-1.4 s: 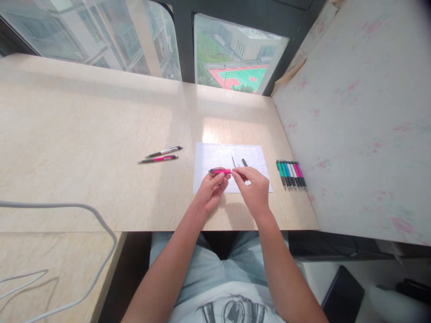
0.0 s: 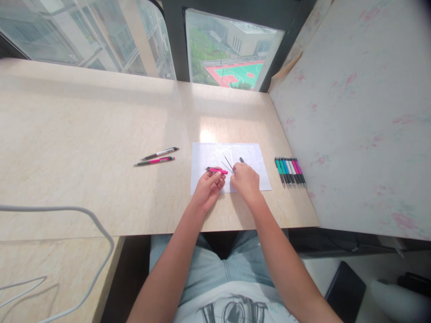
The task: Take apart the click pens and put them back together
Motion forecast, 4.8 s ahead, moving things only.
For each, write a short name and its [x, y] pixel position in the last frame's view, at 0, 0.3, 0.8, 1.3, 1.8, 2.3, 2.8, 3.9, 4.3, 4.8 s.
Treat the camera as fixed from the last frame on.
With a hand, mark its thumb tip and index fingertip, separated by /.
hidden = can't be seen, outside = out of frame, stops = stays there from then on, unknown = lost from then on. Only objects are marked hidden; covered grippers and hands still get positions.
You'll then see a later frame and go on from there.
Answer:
thin ink refill: [228, 163] [232, 169] [247, 179] [243, 173] [239, 175] [236, 172] [236, 171] [228, 169] [233, 169] [238, 171]
small metal spring: [237, 165] [237, 165] [237, 165] [237, 165] [237, 165] [237, 165] [237, 165] hidden hidden [247, 173]
right hand: [238, 174]/[233, 171] [239, 180]/[235, 179] [253, 183]/[251, 183] [252, 179]/[250, 178] [243, 177]/[242, 176] [240, 171]/[238, 174] [239, 170]/[237, 173] [240, 168]/[235, 165] [241, 175]/[241, 174] [252, 171]/[252, 170]

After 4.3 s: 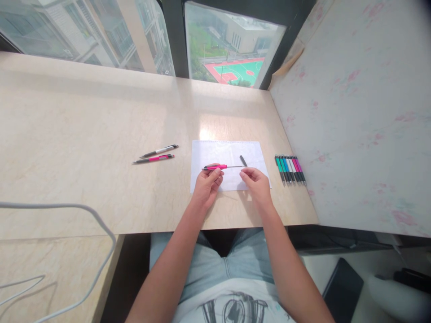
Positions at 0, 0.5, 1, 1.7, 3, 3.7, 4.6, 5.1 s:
black pen grip with tip: [243, 161] [243, 161] [243, 161] [243, 161] [243, 161] [243, 161] [260, 172] [257, 172]
right hand: [242, 172]/[242, 172] [252, 169]/[253, 168] [253, 169]/[253, 168] [248, 169]/[250, 168] [241, 170]/[241, 169] [247, 168]/[248, 165] [270, 176]/[270, 172] [267, 177]/[267, 173]

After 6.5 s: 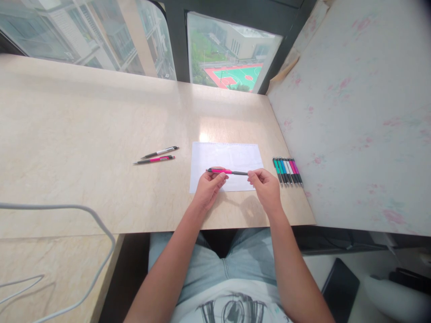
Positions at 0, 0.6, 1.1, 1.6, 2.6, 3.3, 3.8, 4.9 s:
black pen grip with tip: [240, 173] [239, 173] [241, 175] [241, 176] [238, 175] [237, 175] [236, 177] [234, 184]
right hand: [249, 172]/[248, 179] [248, 177]/[246, 173] [250, 175]/[247, 182] [249, 176]/[247, 186] [243, 179]/[242, 177] [243, 179]/[241, 177] [242, 180]/[241, 186] [249, 176]/[239, 176]

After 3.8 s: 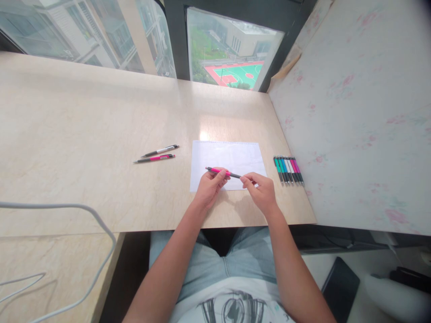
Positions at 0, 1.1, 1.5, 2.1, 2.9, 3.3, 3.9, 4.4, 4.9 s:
pink click pen (barrel): [220, 171] [221, 169] [255, 172] [288, 182] [288, 181] [287, 183] [286, 181] [284, 165] [274, 144]
black pen grip with tip: [236, 176] [234, 183] [245, 186] [264, 187] [265, 188] [264, 187] [280, 188] [263, 162] hidden
left hand: [226, 170]/[227, 172] [227, 170]/[229, 172] [233, 175]/[237, 182] [228, 171]/[234, 175] [229, 171]/[234, 176] [230, 172]/[234, 176] [231, 181]/[235, 177] [232, 191]/[234, 180] [230, 192]/[233, 180]
right hand: [242, 178]/[241, 185] [250, 175]/[240, 175] [257, 168]/[250, 167] [304, 172]/[292, 187] [306, 173]/[294, 186] [306, 172]/[295, 187] [286, 167]/[281, 181] [264, 154]/[261, 161] [262, 139]/[262, 148]

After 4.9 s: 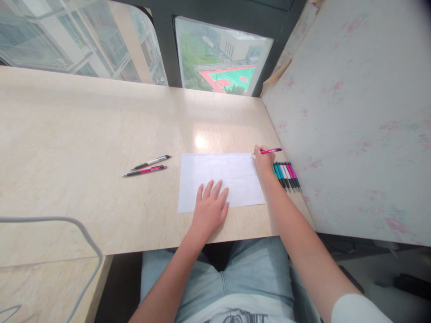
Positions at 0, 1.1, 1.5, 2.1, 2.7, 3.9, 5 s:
pink click pen (barrel): [269, 151] [270, 150] [269, 150] [274, 151] [272, 188] [259, 187] [269, 172]
black pen grip with tip: hidden hidden hidden hidden [263, 174] [252, 206] hidden
right hand: [257, 146]/[258, 155] [258, 146]/[259, 156] [257, 146]/[258, 156] [261, 147]/[259, 155] [261, 174]/[260, 171] [253, 187]/[260, 174] [272, 178]/[273, 181]

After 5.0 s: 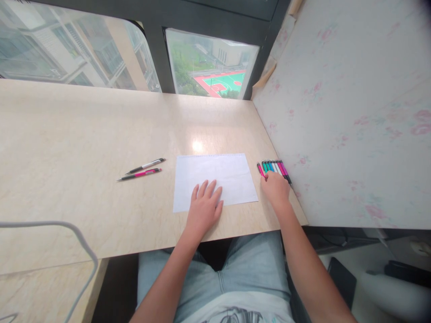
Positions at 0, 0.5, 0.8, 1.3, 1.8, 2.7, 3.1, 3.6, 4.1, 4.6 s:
pink click pen with black grip: [141, 175] [141, 175] [141, 175] [141, 175] [141, 175] [141, 175] [141, 175] [141, 175] [148, 177] [160, 182]
right hand: [264, 176]/[266, 179] [265, 175]/[267, 178] [262, 177]/[262, 179] [241, 192]/[240, 195] [241, 191]/[240, 195] [240, 191]/[240, 195] [240, 192]/[240, 196] [244, 191]/[245, 195] stops

